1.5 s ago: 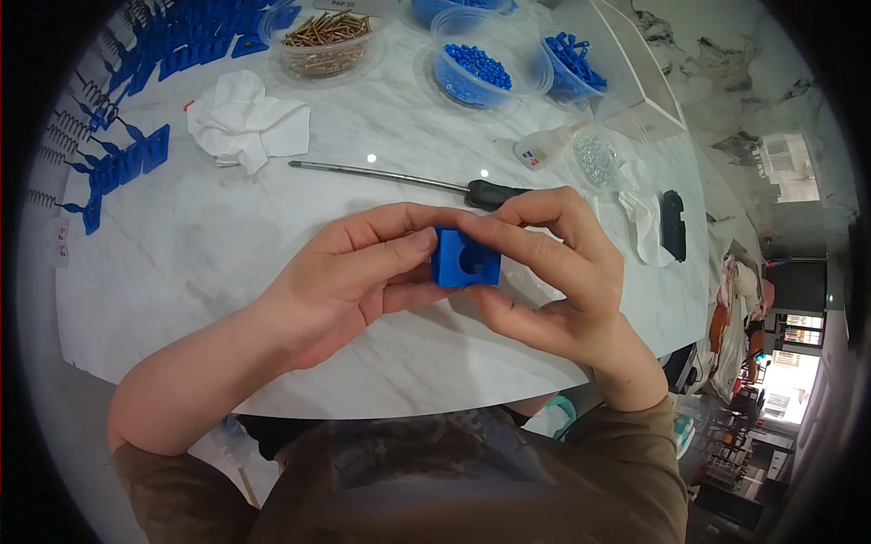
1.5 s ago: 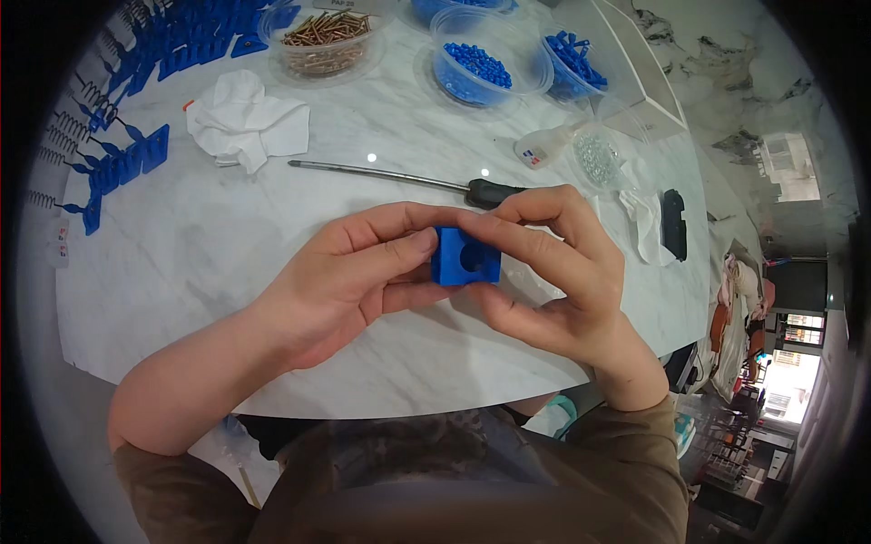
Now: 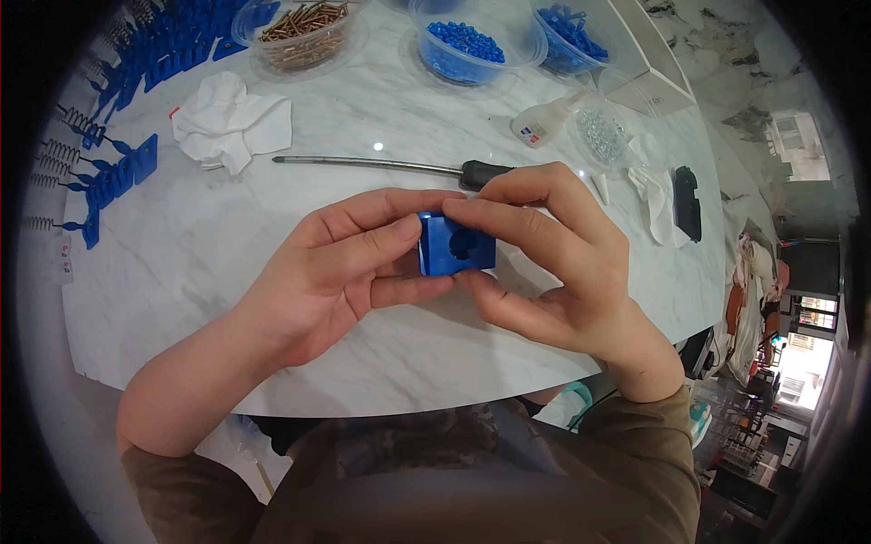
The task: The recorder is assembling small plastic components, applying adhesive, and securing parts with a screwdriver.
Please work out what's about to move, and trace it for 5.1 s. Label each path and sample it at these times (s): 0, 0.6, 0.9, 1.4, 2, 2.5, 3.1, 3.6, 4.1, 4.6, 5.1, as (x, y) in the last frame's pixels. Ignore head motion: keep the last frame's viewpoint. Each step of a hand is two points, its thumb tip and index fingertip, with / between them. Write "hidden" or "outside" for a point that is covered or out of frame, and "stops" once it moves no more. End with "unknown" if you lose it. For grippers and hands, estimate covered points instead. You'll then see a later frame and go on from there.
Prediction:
right hand: (487, 270)/(469, 208) (488, 274)/(461, 209) (489, 273)/(460, 211) (491, 274)/(459, 211) (490, 277)/(466, 217) (486, 283)/(462, 220) (489, 281)/(456, 219) (489, 280)/(456, 218) (488, 280)/(454, 220) (487, 284)/(453, 225) (498, 274)/(474, 179)

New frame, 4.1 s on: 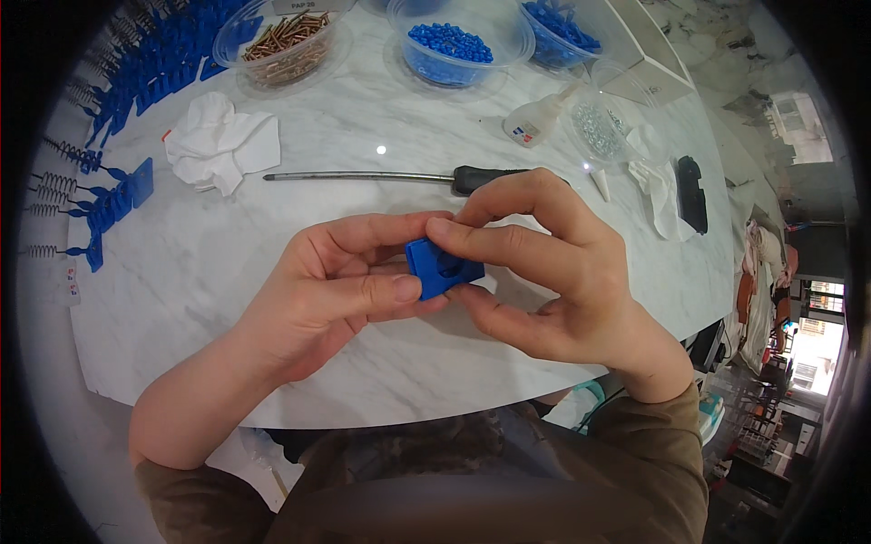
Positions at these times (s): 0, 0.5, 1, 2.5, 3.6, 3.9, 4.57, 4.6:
blue plastic plate with round hole: (446, 267) (446, 268) (435, 256) (426, 267) stops
left hand: (415, 283)/(440, 219) (415, 277)/(442, 223) (400, 277)/(428, 212) (367, 270)/(417, 219) (366, 267)/(414, 221) (368, 271)/(413, 221) stops
right hand: (484, 288)/(442, 232) (483, 292)/(441, 237) (491, 284)/(458, 190) (492, 253)/(472, 238) (485, 254)/(470, 240) stops

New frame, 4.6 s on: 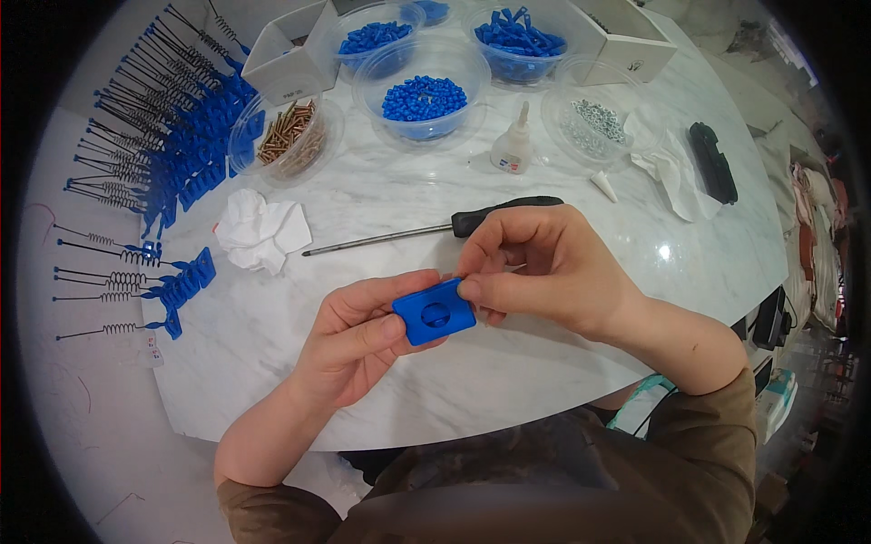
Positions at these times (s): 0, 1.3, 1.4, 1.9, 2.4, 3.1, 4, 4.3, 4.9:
blue slotted plastic base: (434, 314) (436, 296) (433, 299) (433, 304) (423, 304) (428, 294) stops
blue plastic plate with round hole: (434, 313) (439, 306) (436, 310) (436, 314) (423, 303) (428, 293) stops
left hand: (392, 321)/(427, 272) (423, 329)/(424, 268) (422, 325)/(424, 274) (421, 320)/(425, 284) (407, 298)/(413, 271) (413, 301)/(419, 265) (427, 319)/(422, 263) stops
right hand: (470, 293)/(467, 285) (472, 299)/(477, 282) (470, 309)/(476, 289) (467, 307)/(471, 292) (467, 308)/(468, 298) (462, 313)/(485, 313) (455, 316)/(484, 317) (456, 319)/(491, 315) (453, 326)/(490, 313)

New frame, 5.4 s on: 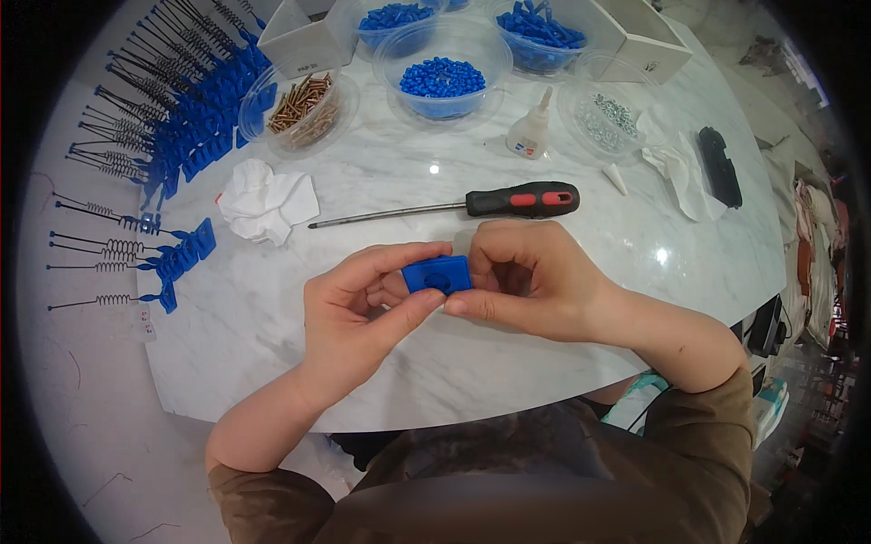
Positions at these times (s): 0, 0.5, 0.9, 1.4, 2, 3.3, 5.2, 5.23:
blue slotted plastic base: (435, 277) (436, 278) (419, 258) (432, 269) (428, 272) (441, 282) stops
blue plastic plate with round hole: (435, 277) (436, 278) (419, 258) (432, 268) (430, 280) (443, 289) stops
left hand: (431, 301)/(433, 250) (433, 299)/(433, 247) (417, 280)/(412, 228) (427, 293)/(427, 240) (440, 301)/(438, 245) (427, 286)/(443, 256) (422, 281)/(441, 251) (421, 280)/(441, 251)
right hand: (459, 310)/(497, 294) (466, 308)/(496, 296) (478, 256)/(474, 279) (464, 292)/(489, 289) (473, 302)/(492, 291) (477, 287)/(493, 272) (474, 287)/(487, 267) (473, 286)/(488, 267)

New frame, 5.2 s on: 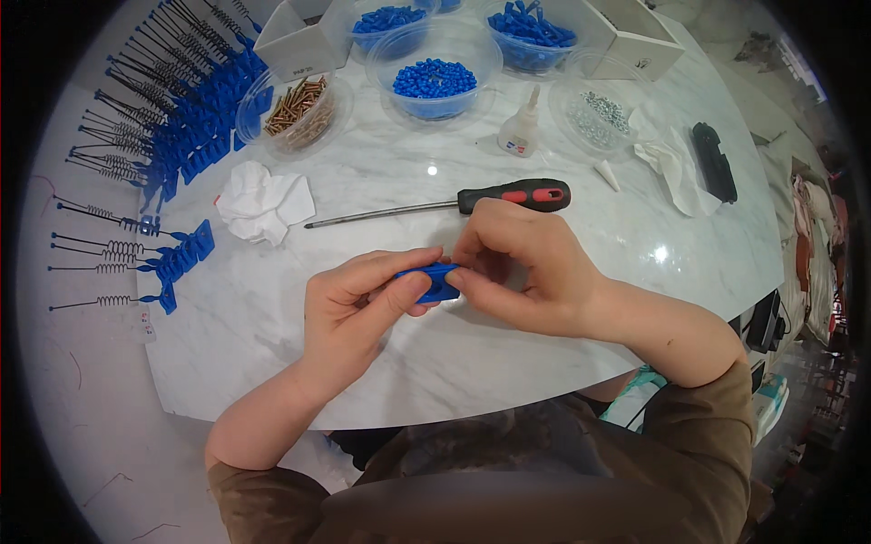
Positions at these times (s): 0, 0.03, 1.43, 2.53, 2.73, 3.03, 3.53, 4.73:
blue slotted plastic base: (430, 279) (430, 279) (426, 267) (428, 278) (424, 274) (419, 270) (422, 270) (401, 242)
blue plastic plate with round hole: (430, 284) (430, 283) (428, 271) (427, 285) (425, 281) (420, 274) (424, 274) (401, 242)
left hand: (415, 278)/(434, 250) (415, 277)/(434, 249) (429, 289)/(431, 238) (427, 305)/(427, 252) (429, 303)/(430, 250) (427, 294)/(425, 239) (423, 296)/(425, 238) (406, 269)/(395, 211)
right hand: (467, 284)/(480, 264) (466, 283)/(480, 264) (467, 293)/(481, 272) (460, 305)/(477, 278) (460, 302)/(474, 277) (455, 300)/(470, 279) (452, 298)/(467, 279) (474, 216)/(459, 232)

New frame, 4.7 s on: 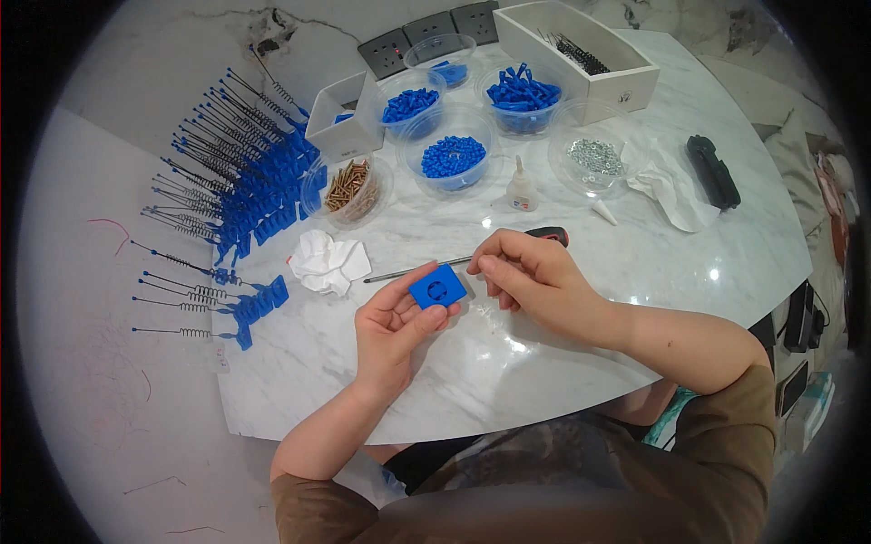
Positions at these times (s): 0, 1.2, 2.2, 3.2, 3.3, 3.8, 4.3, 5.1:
blue slotted plastic base: (437, 290) (447, 294) (419, 287) (456, 285) (456, 287) (460, 299) (458, 292) (442, 262)
blue plastic plate with round hole: (437, 290) (447, 294) (421, 291) (456, 291) (456, 291) (460, 303) (458, 296) (443, 265)
left hand: (441, 310)/(432, 266) (422, 297)/(440, 270) (422, 304)/(416, 265) (457, 312)/(453, 269) (458, 312)/(453, 269) (464, 323)/(461, 283) (465, 316)/(456, 274) (449, 278)/(436, 239)
right hand: (487, 265)/(479, 278) (474, 296)/(478, 291) (475, 297)/(477, 278) (479, 293)/(467, 263) (482, 286)/(468, 260) (487, 289)/(493, 280) (486, 291)/(493, 277) unknown

